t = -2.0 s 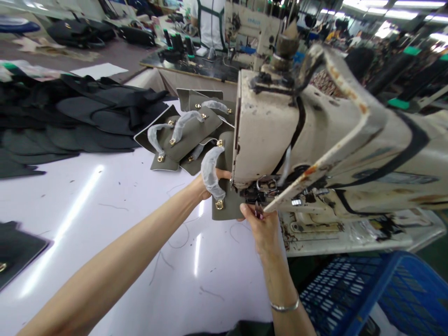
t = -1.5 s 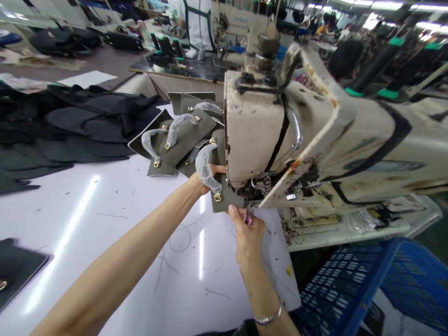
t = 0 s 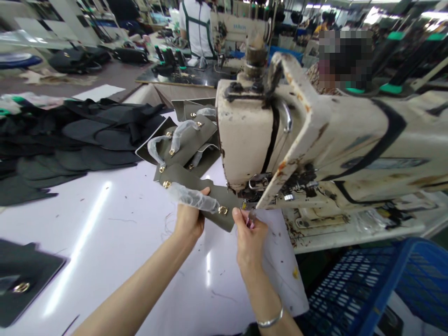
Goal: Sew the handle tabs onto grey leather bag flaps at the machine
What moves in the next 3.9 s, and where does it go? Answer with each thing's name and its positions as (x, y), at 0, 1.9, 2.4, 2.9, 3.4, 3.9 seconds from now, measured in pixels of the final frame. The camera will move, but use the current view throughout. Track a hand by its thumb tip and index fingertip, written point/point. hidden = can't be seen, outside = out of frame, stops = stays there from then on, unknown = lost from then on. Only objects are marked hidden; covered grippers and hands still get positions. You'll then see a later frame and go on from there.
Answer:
grey leather flap with wrapped handle: (199, 194) (186, 208) (201, 215) (200, 207) (195, 215) (215, 247)
pink thread snips: (250, 220) (258, 217) (258, 218) (252, 214) (248, 211) (251, 213)
left hand: (212, 190)/(204, 189) (238, 199)/(228, 200) unknown
right hand: (237, 210)/(233, 225) (244, 210)/(242, 224) (243, 206)/(237, 217) (241, 199)/(232, 210) (237, 197)/(229, 207) (240, 201)/(234, 214)

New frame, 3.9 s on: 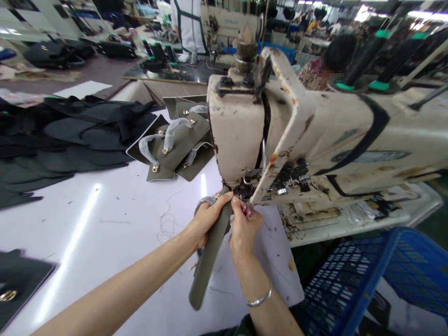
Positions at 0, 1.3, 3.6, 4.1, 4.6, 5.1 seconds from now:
grey leather flap with wrapped handle: (212, 245) (241, 239) hidden hidden (177, 184) (177, 184)
grey leather flap with wrapped handle: hidden hidden outside (376, 281) (194, 241) (208, 197)
pink thread snips: (247, 210) (292, 222) hidden outside (254, 276) (258, 228)
left hand: (234, 194)/(233, 205) (235, 193)/(230, 185) unknown
right hand: (236, 198)/(231, 211) (281, 208)/(277, 217) outside (420, 326)/(404, 308) (225, 272)/(224, 250) (238, 224)/(233, 239)

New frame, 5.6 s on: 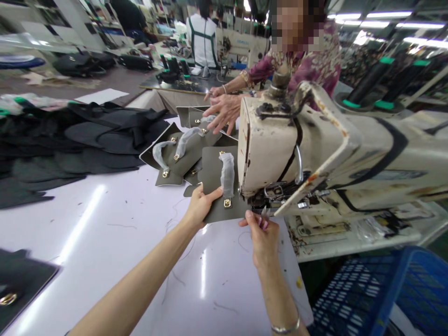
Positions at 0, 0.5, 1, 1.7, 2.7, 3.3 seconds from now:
grey leather flap with wrapped handle: (223, 184) (225, 182) (225, 180) (219, 182) (196, 228) (210, 228)
pink thread snips: (264, 219) (264, 219) (259, 221) (252, 218) (261, 227) (266, 220)
left hand: (228, 189)/(223, 185) (229, 186)/(224, 182) (228, 188)/(224, 184) (225, 185)/(219, 185) (223, 227)/(211, 219) (243, 241)/(241, 254)
right hand: (249, 212)/(241, 224) (248, 209)/(240, 220) (244, 209)/(235, 219) (241, 205)/(233, 214) (248, 219)/(247, 238) (250, 210)/(251, 228)

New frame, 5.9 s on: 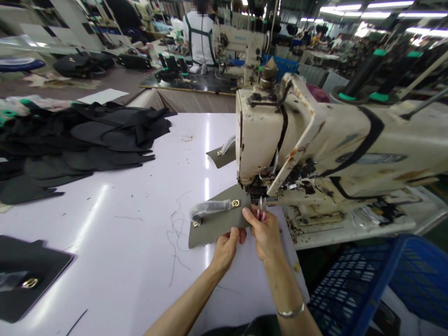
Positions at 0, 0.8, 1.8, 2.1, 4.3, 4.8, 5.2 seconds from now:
grey leather flap with wrapped handle: (218, 216) (219, 214) (221, 214) (221, 210) (200, 199) (197, 212) (216, 243)
pink thread snips: (262, 210) (268, 211) (267, 222) (270, 220) (254, 207) stops
right hand: (245, 208)/(246, 216) (251, 211)/(249, 213) (251, 217)/(249, 233) (251, 217)/(249, 232) (242, 197)/(238, 210) (242, 196)/(240, 214) (245, 201)/(242, 217)

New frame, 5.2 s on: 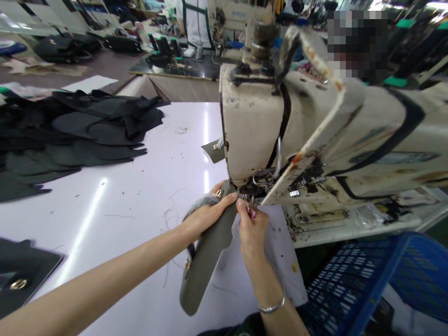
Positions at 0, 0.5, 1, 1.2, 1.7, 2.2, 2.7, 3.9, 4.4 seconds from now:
grey leather flap with wrapped handle: (209, 247) (242, 248) (244, 239) (244, 238) (242, 246) (239, 241) (240, 237) (238, 215) (236, 211)
pink thread snips: (251, 209) (258, 218) (259, 213) (258, 212) (261, 213) (271, 222) (271, 222) (263, 202) (263, 205)
right hand: (241, 200)/(238, 217) (245, 211)/(246, 228) (245, 206)/(246, 221) (245, 205)/(249, 222) (244, 209)/(245, 221) (251, 222)/(246, 221) (252, 218)/(251, 228) (250, 197)/(250, 206) (250, 196)/(250, 207)

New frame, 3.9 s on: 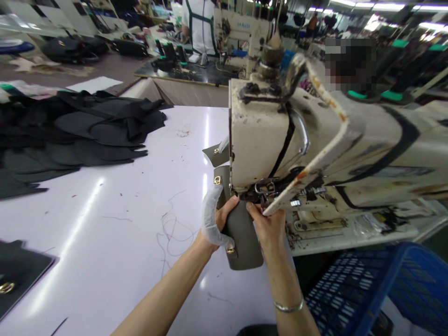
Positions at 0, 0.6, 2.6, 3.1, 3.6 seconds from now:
grey leather flap with wrapped handle: (237, 221) (236, 217) (216, 205) (216, 205) (218, 209)
pink thread snips: (262, 209) (262, 211) (258, 211) (259, 211) (254, 216)
right hand: (249, 203)/(249, 212) (249, 202)/(249, 213) (244, 201)/(239, 215) (244, 201)/(238, 215) (240, 206)/(234, 219)

